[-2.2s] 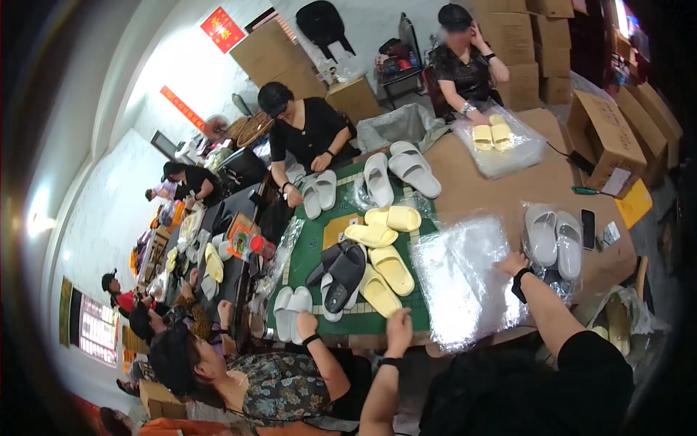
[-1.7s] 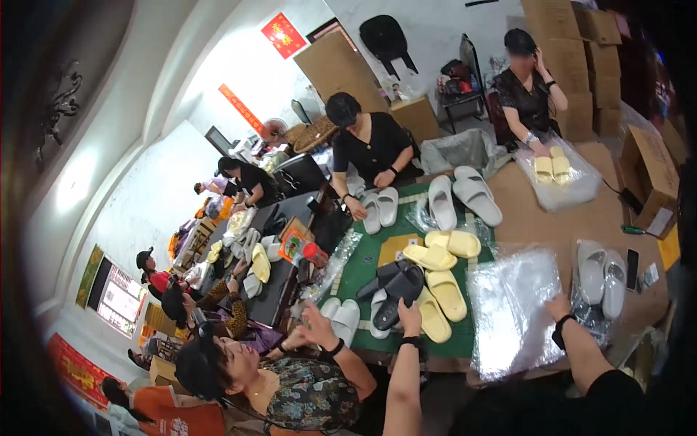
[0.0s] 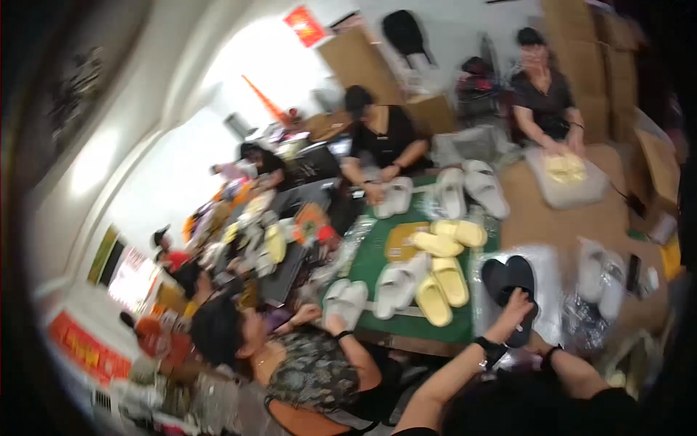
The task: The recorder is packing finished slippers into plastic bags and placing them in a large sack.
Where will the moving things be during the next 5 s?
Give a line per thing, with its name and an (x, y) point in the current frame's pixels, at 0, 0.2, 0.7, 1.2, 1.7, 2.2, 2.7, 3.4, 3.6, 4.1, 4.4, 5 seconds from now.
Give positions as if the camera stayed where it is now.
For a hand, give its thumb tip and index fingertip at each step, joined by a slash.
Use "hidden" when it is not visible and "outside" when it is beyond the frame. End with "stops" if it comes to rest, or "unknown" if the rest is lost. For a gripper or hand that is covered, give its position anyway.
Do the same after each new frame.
black slipper: (521, 300) (523, 285) (526, 290) (551, 268) (530, 276) (528, 286) (542, 338) (544, 330) (549, 325) (548, 304) (543, 293) (535, 299)
black slipper: (497, 283) (520, 274) (520, 274) (520, 274) (511, 285) (508, 295) (538, 341) (531, 339) (535, 334) (531, 300) (526, 289) (514, 308)
clear plastic bag: (521, 294) (521, 294) (521, 294) (521, 294) (521, 294) (521, 294) (526, 288) (529, 282) (532, 280) (545, 267) (534, 260) (521, 290)
left hand: (525, 303)/(520, 290) (516, 334)/(517, 324) (502, 364)/(508, 348) (491, 365)/(503, 354) (489, 362)/(503, 354) (490, 364)/(496, 351) (495, 330)/(499, 322) (495, 302)/(496, 295) (509, 302)/(510, 295) (520, 310)/(520, 297) (514, 314)/(511, 310) (516, 353)/(507, 323)
right hand: (512, 345)/(509, 335) (523, 338)/(523, 335) (520, 304)/(516, 313) (558, 285)/(565, 280) (524, 298)/(524, 292) (508, 298)/(511, 296) (538, 348)/(530, 339) (533, 337)/(532, 334) (537, 332)/(537, 328) (536, 321)/(541, 314) (532, 311)/(536, 304) (526, 303)/(526, 294)

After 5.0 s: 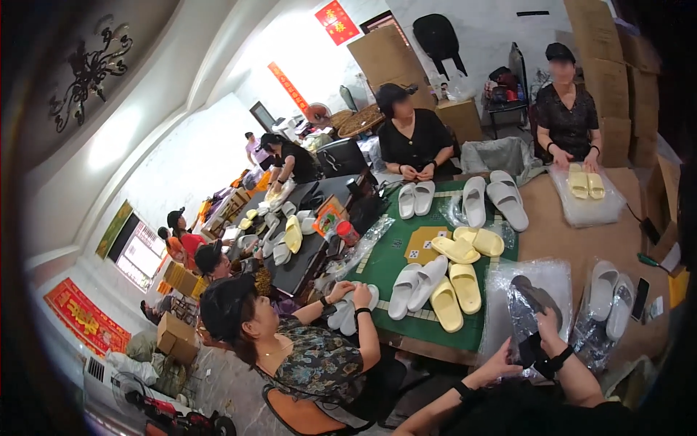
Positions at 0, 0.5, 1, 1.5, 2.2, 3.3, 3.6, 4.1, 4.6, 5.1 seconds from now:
black slipper: (543, 313) (532, 313) (541, 309) (550, 299) (533, 323) hidden hidden hidden hidden hidden
black slipper: (524, 320) (511, 314) (524, 312) (535, 310) (518, 337) (637, 374) hidden hidden hidden hidden
clear plastic bag: (531, 303) (518, 306) (532, 306) (543, 304) (527, 330) hidden hidden hidden hidden hidden
large grey-green woven sack: (632, 387) (632, 387) (632, 387) (632, 387) (632, 387) (632, 387) (632, 387) hidden (612, 417) hidden
left hand: (520, 366)/(514, 336) (511, 339)/(511, 329) (528, 340)/(530, 333) (501, 331)/(506, 322) (460, 294)/(451, 285) (579, 356)/(586, 338) (599, 408)/(617, 379) (606, 398)/(617, 379) (589, 402)/(610, 386) (573, 400)/(594, 384)
right hand: (535, 317)/(535, 308) (525, 330)/(530, 311) (527, 337)/(547, 295) (550, 332)/(554, 317) (543, 364)/(546, 347) unknown

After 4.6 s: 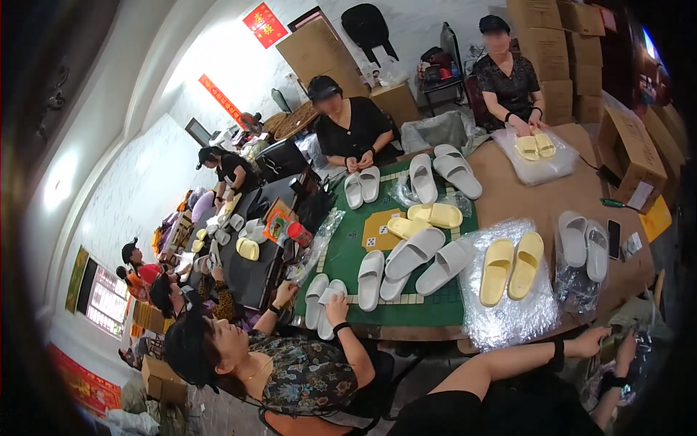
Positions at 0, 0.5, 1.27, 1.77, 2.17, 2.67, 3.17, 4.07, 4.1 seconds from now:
stack of bagged grey and black slippers: (584, 247) (584, 247) (581, 241) (586, 249) (582, 259) (581, 256) (576, 247) (609, 269) (609, 272)
large grey-green woven sack: (621, 354) (616, 375) stops
left hand: (593, 346)/(610, 326) (575, 348)/(592, 328) (504, 330)/(508, 326) (492, 338)/(494, 332) (492, 342)/(496, 339) (490, 344)/(493, 341) (492, 342)/(495, 339) (552, 331)/(559, 325) (553, 332)/(559, 326)
right hand: (624, 338)/(632, 327) (538, 340)/(540, 327) (596, 252)/(606, 262) (603, 264)/(599, 262) (597, 279)/(593, 280) (588, 282)/(587, 282) (595, 265)/(595, 264) (638, 316)/(633, 309) (638, 322)/(633, 315)

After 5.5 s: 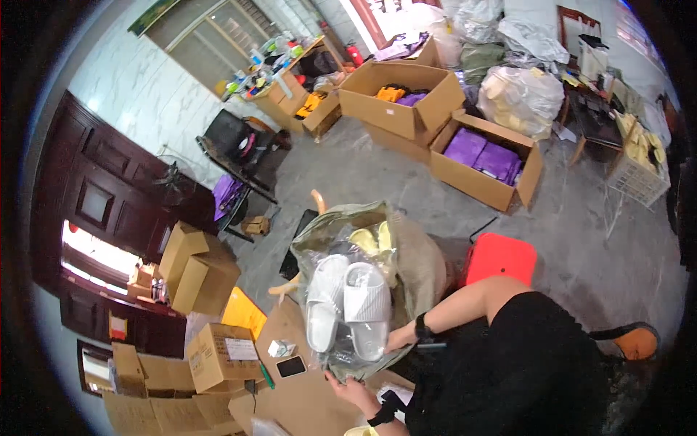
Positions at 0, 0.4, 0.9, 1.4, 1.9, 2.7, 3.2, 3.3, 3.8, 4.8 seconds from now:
stack of bagged grey and black slippers: (348, 307) (350, 310) (350, 318) (366, 251) (357, 245) (338, 254) (354, 230) (356, 230) (356, 230) hidden
large grey-green woven sack: (368, 286) (340, 295) (320, 298) (331, 297) (357, 290) (314, 299) (340, 299) (343, 300) (355, 299) (345, 295)
left hand: (350, 379)/(326, 372) (348, 378)/(327, 381) (320, 372)/(327, 371) (304, 379)/(318, 373) (317, 362)/(303, 353) (284, 339)/(296, 345) (321, 356)/(311, 358) (327, 360)/(317, 360) (334, 359)/(320, 370) (325, 394)/(330, 386)
right hand: (380, 356)/(391, 352) (395, 294)/(404, 284) (356, 298)/(334, 285) (386, 223)/(381, 222) (339, 227)/(341, 219) (344, 284)/(335, 279) (334, 267)/(334, 265) (333, 257)/(333, 256) (346, 238)/(349, 238) (393, 228)/(407, 205)

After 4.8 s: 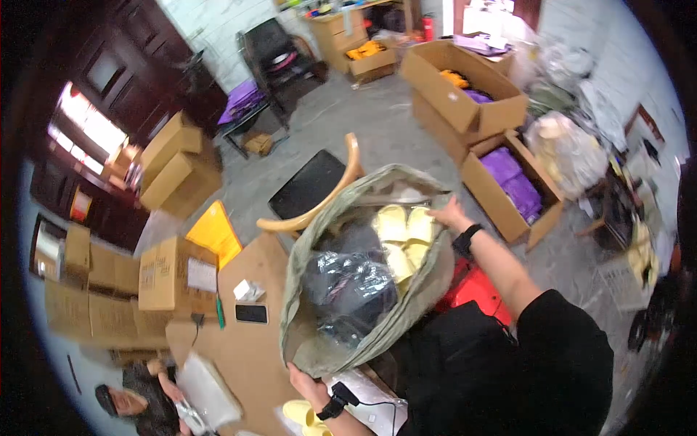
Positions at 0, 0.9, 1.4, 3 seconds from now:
large grey-green woven sack: (365, 272) (375, 261) (383, 252) (380, 268)
left hand: (287, 364)/(293, 355) (314, 343)/(312, 339) (370, 327)/(358, 328) (400, 349)/(390, 347)
right hand: (423, 214)/(443, 198) (408, 255)/(410, 254) (417, 271)/(417, 279) (467, 257)/(470, 260)

